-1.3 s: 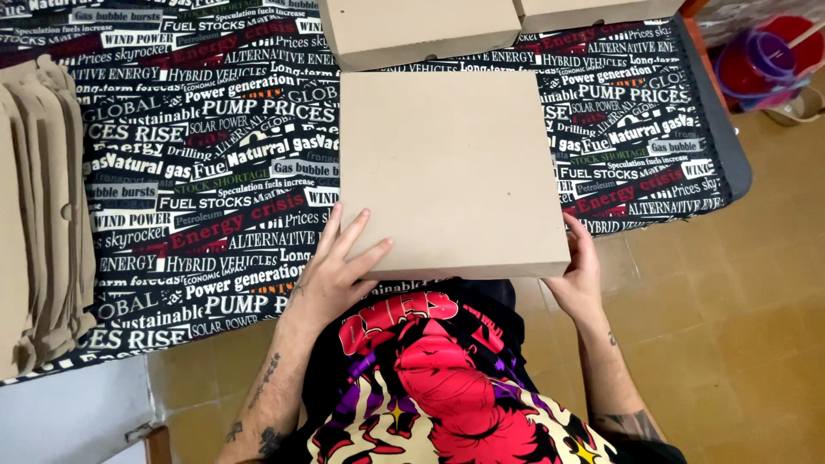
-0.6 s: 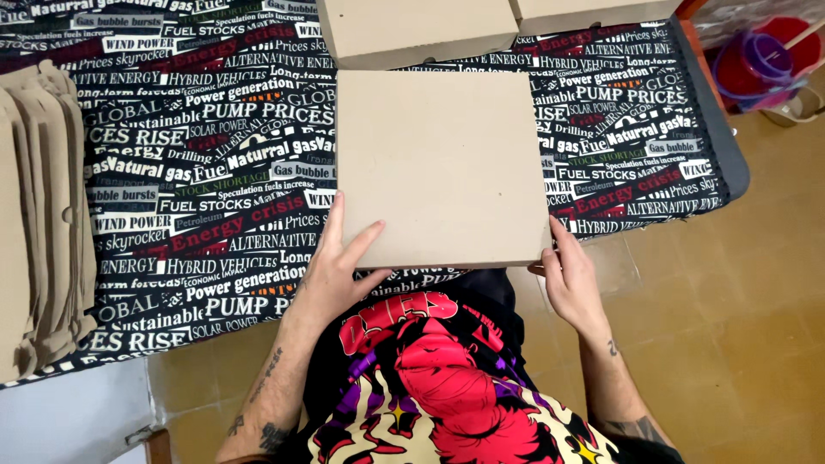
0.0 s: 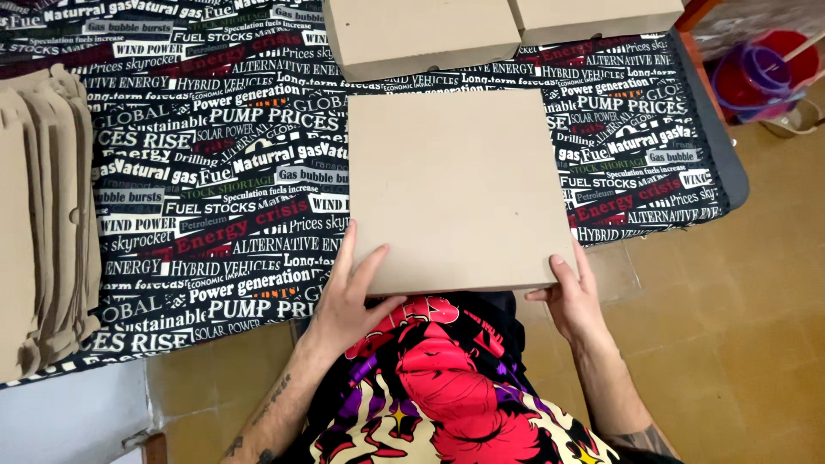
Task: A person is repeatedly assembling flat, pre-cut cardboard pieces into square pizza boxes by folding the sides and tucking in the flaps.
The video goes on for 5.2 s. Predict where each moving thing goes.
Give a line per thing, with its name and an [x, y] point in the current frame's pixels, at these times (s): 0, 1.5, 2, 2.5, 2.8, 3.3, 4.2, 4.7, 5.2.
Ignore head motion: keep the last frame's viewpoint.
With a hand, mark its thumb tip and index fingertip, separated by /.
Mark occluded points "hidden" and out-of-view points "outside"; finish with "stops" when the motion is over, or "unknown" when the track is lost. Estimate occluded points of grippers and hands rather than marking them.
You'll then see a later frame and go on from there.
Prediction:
closed cardboard pizza box: [455, 188] outside [602, 12] stops
cardboard pizza box base: [19, 232] [19, 232] [19, 232] [19, 232] outside outside [358, 245] [438, 185] [444, 174]
left hand: [404, 295]/[388, 246] [317, 273]/[279, 238] [99, 285]/[68, 266] [13, 306]/[6, 304] outside/[7, 314] [36, 307]/[45, 290] [375, 385]/[380, 371] [332, 316]/[336, 298] [369, 278]/[368, 276]
right hand: [559, 255]/[567, 229] [541, 18]/[586, 3] [551, 32]/[578, 4] [532, 188]/[531, 167] [531, 188]/[531, 169] [528, 189]/[530, 170] [449, 330]/[441, 323] [482, 280]/[478, 278] [477, 273]/[473, 271]

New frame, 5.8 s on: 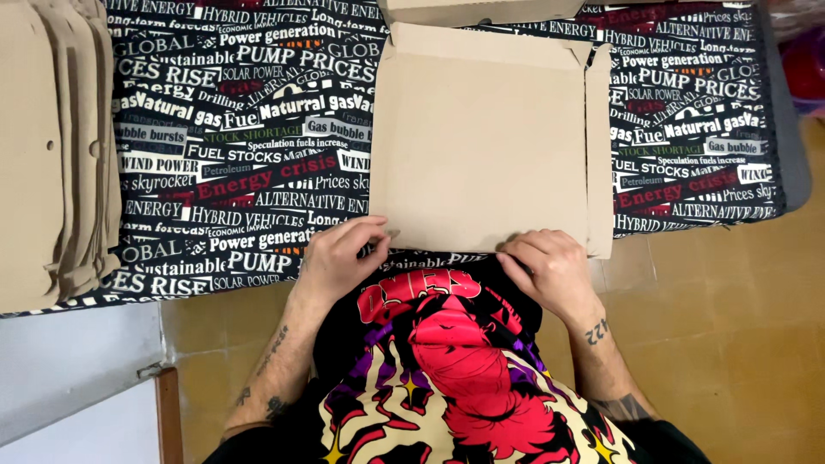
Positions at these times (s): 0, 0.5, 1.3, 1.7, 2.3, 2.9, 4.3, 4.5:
cardboard pizza box base: [490, 144] [497, 145] [496, 156] [484, 160] stops
left hand: [389, 239]/[384, 241] [403, 248]/[401, 245] [388, 247]/[388, 243] [374, 251]/[376, 249] [422, 306]/[393, 187] [408, 301]/[402, 212] [383, 275]/[379, 254] [375, 259]/[371, 253]
right hand: [497, 253]/[502, 252] [494, 251]/[501, 252] [610, 169]/[613, 149] [598, 93]/[604, 83] [533, 292]/[609, 181] [589, 123]/[607, 93] [584, 72]/[574, 63] [584, 74]/[567, 70]

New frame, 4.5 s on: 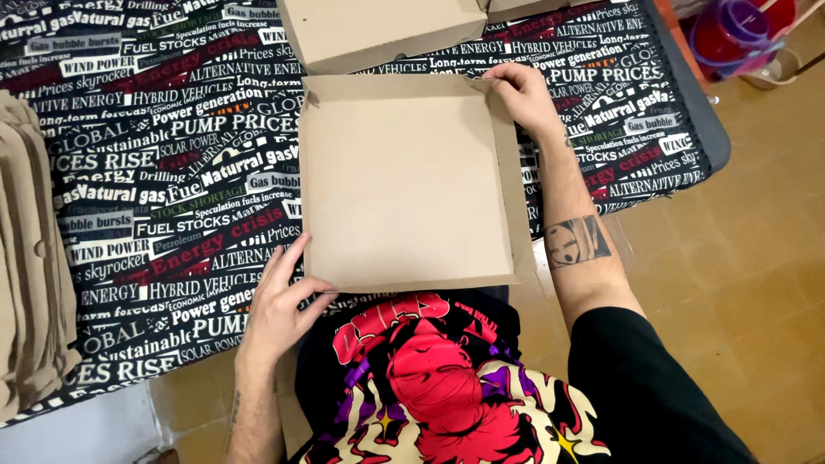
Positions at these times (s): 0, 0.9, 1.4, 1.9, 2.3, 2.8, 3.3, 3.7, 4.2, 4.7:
left hand: [332, 295]/[327, 290] [307, 121]/[292, 96] [286, 91]/[301, 84] [289, 88]/[293, 115] [293, 90]/[281, 121] [294, 95]/[302, 90] [312, 112]/[307, 100] [313, 112]/[301, 96] [304, 106]/[303, 97] [299, 104]/[303, 100]
right hand: [497, 83]/[481, 82] [489, 83]/[481, 87] [488, 87]/[478, 90] [488, 86]/[478, 89] [487, 86]/[479, 92] [489, 86]/[480, 91] [490, 77]/[482, 91] [497, 63]/[477, 67] [495, 82]/[485, 67] [495, 77]/[486, 68]

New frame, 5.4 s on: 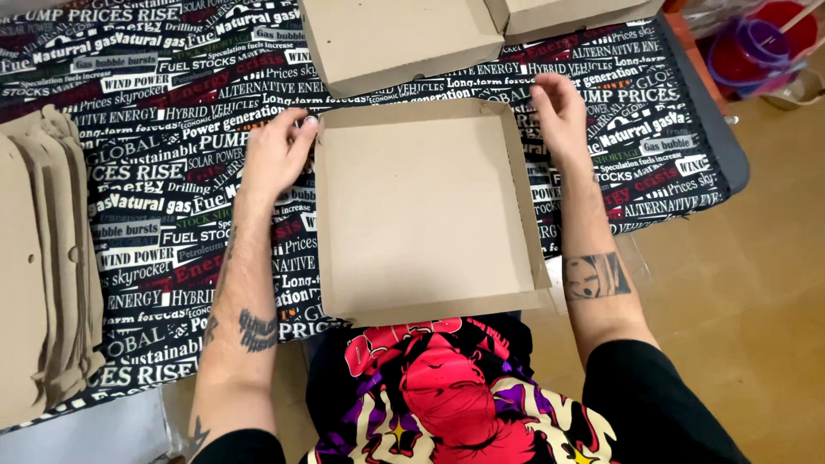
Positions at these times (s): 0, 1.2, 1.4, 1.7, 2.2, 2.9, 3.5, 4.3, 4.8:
cardboard pizza box base: [423, 210] [411, 175] [395, 168] [352, 123] [379, 30] [372, 96] stops
cardboard pizza box lid with finger hole: [21, 277] [21, 277] [21, 277] [21, 277] [21, 277] [21, 277] outside [361, 294] [427, 208]
left hand: [313, 124]/[309, 115] [348, 310]/[330, 312] [332, 305]/[315, 308] [297, 257]/[280, 262] [328, 102]/[320, 104] [66, 239]/[44, 228] outside/[14, 322] [270, 388]/[288, 385] [334, 309]/[350, 294]
right hand: [536, 92]/[532, 82] [556, 253]/[541, 221] [548, 253]/[532, 210] [527, 235]/[538, 193] [505, 231]/[509, 213] [507, 227]/[502, 210] [502, 229]/[498, 213] [483, 310]/[468, 305] [474, 298]/[490, 295]

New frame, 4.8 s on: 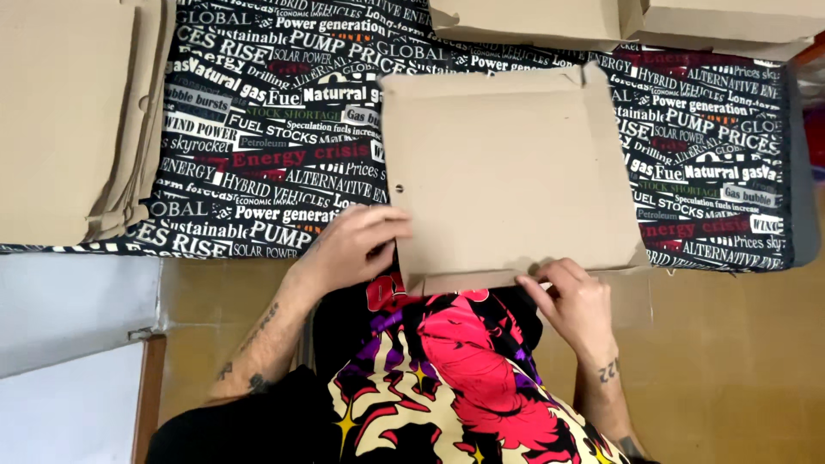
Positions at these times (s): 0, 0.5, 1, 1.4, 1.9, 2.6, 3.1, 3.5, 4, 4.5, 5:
cardboard pizza box lid with finger hole: [509, 178] [515, 160] [514, 153] [524, 153] [529, 153] [452, 157] [446, 157] [474, 207] [515, 170] [524, 153] [490, 143]
left hand: [390, 244]/[409, 235] [405, 262]/[408, 263] [408, 251]/[400, 251] [423, 253]/[418, 253] [437, 255]/[435, 253] [302, 201]/[299, 186] [334, 227]/[337, 218] [342, 217]/[346, 212] [418, 289]/[426, 261] [411, 248]/[406, 247] [365, 219]/[361, 214]
right hand: [520, 280]/[536, 282] [512, 264]/[528, 265] [512, 267]/[521, 265] [461, 266]/[455, 244] [458, 261]/[454, 243] [573, 244]/[571, 228] [528, 252]/[519, 246] [507, 318]/[508, 313] [489, 279]/[499, 278] [481, 258]/[487, 256] [513, 278]/[517, 259]

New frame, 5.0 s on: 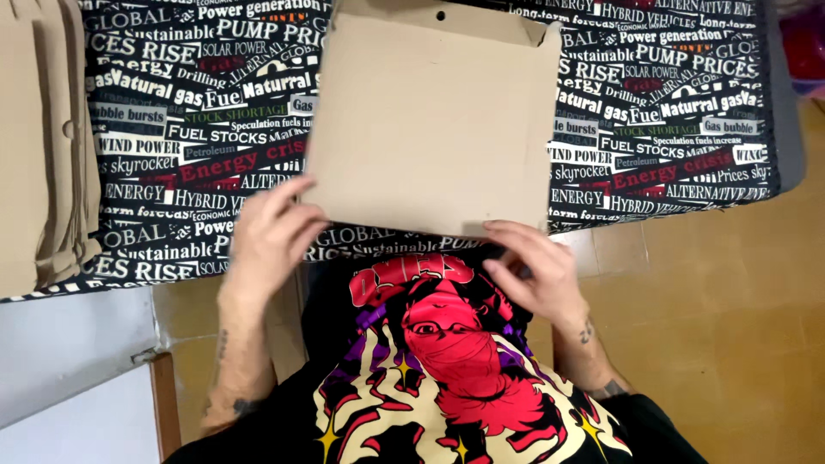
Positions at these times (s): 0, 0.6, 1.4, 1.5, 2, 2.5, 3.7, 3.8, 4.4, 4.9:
cardboard pizza box lid with finger hole: [432, 119] [367, 132] [444, 155] [457, 139] [466, 125] [409, 125] [492, 132] [488, 127] [483, 123] [440, 128]
left hand: [324, 216]/[318, 213] [407, 286]/[400, 265] [370, 302]/[368, 299] [370, 280]/[370, 277] [381, 247]/[377, 245] [292, 220]/[289, 217] [393, 260]/[390, 247] [388, 249]/[390, 236] [392, 241]/[388, 240] [363, 249]/[356, 235]
right hand: [485, 256]/[486, 236] [449, 243]/[443, 238] [423, 277]/[419, 274] [429, 254]/[426, 251] [421, 244]/[416, 244] [518, 231]/[509, 220] [450, 249]/[451, 247] [441, 240]/[441, 237] [437, 245]/[434, 245] [515, 209]/[510, 193]

